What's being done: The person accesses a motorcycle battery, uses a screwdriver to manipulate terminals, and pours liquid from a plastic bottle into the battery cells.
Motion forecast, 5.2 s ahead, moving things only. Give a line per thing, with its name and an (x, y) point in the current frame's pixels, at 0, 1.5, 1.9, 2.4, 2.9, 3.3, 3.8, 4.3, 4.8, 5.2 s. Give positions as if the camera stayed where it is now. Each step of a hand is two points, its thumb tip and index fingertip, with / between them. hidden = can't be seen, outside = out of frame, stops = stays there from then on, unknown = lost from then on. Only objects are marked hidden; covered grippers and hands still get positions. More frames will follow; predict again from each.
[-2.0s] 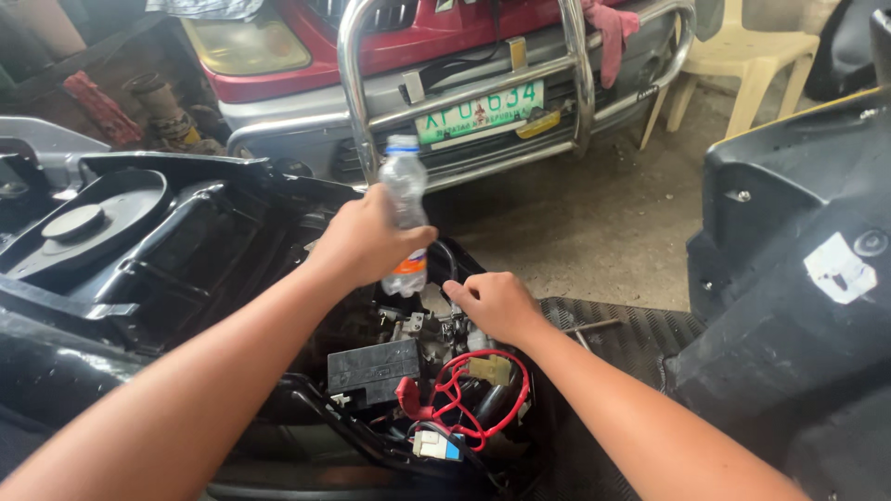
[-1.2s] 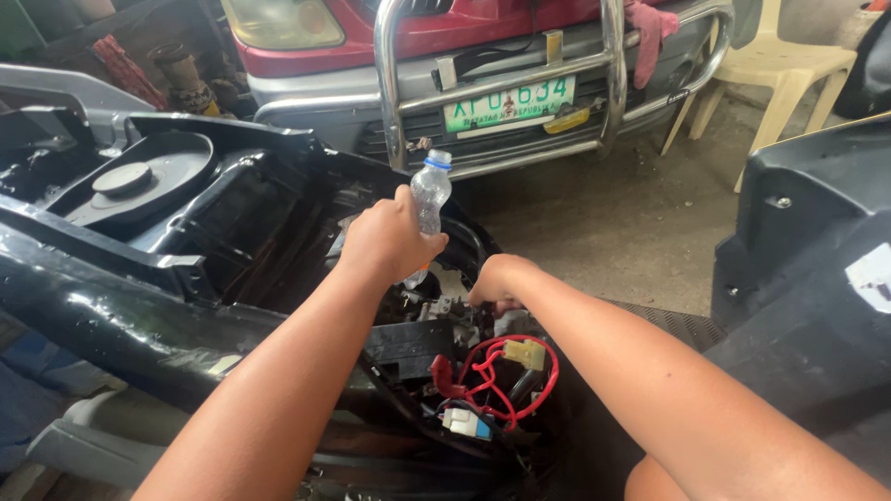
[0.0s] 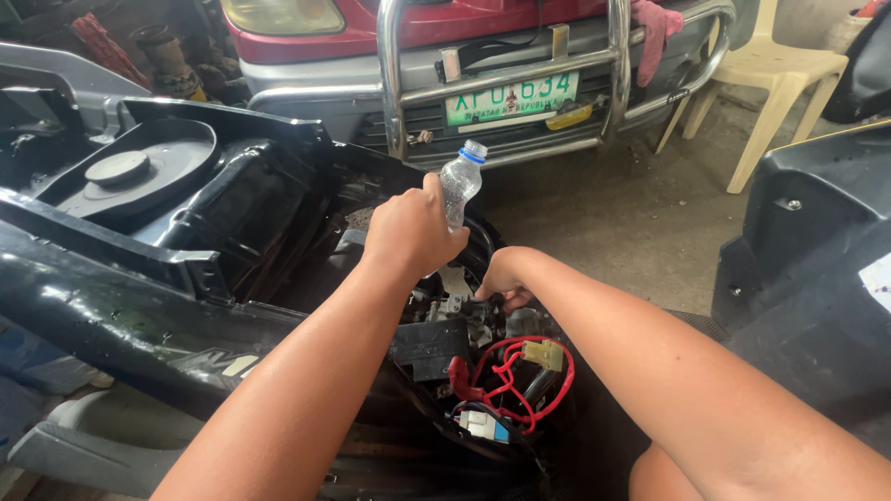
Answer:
clear plastic bottle with orange label: (454, 206) (466, 206) (477, 216) (511, 211) (569, 216) (578, 221) (613, 270) (613, 272) (619, 263) (614, 264)
black rubber hose with connector: (479, 232) (494, 236) (503, 237) (536, 244) (494, 212) (487, 214) (470, 217) (469, 222) stops
left hand: (459, 234)/(430, 203) (484, 234)/(442, 197) (500, 243)/(458, 202) (534, 238)/(503, 206) (575, 245)/(559, 203) (536, 256)/(532, 240) (543, 243)/(534, 232) (539, 258)/(533, 242) (541, 270)/(518, 250) (545, 265)/(522, 250)
right hand: (478, 293)/(501, 294) (493, 267)/(509, 277) (520, 244)/(526, 255) (574, 232)/(543, 237) (563, 262)/(552, 237) (582, 266)/(562, 241) (638, 312)/(633, 272) (640, 307)/(635, 266) (656, 268)/(655, 250) (659, 259)/(652, 250)

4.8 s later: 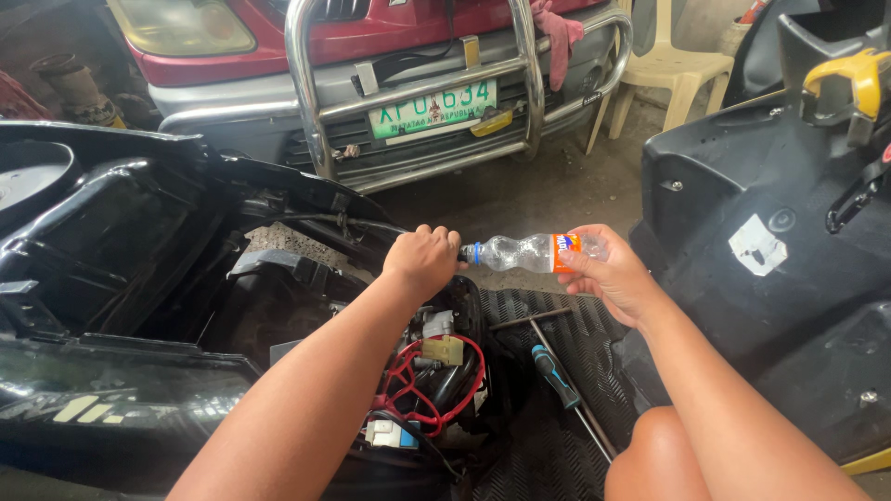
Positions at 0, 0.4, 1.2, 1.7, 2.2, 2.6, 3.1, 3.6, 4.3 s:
clear plastic bottle with orange label: (535, 253) (531, 254) (542, 242) (542, 246) (535, 278) (540, 269) (538, 274) (523, 287) (514, 290)
left hand: (466, 267)/(443, 249) (470, 262)/(447, 249) (477, 229)/(459, 217) (475, 239)/(458, 233) (480, 261)/(457, 234) (476, 252)/(460, 237) (477, 263)/(460, 238) (472, 270)/(459, 245) (441, 241)/(433, 227)
right hand: (566, 254)/(568, 238) (570, 246)/(566, 238) (587, 235)/(569, 241) (582, 240)/(571, 243) (568, 274)/(559, 268) (580, 265)/(567, 263) (574, 270)/(558, 270) (545, 296)/(526, 281) (529, 301)/(512, 280)

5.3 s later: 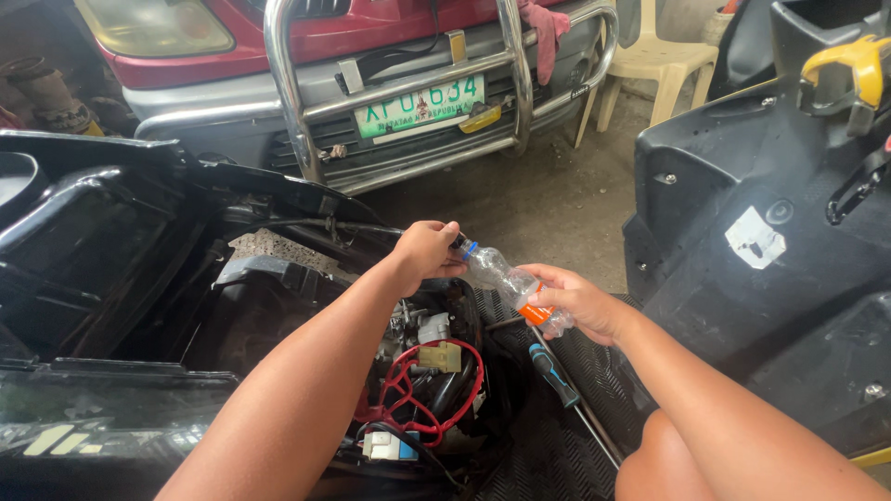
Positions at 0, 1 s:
clear plastic bottle with orange label: (517, 288) (532, 251)
left hand: (455, 224)/(465, 243) (473, 255)/(469, 233)
right hand: (530, 299)/(511, 276) (570, 240)/(567, 229)

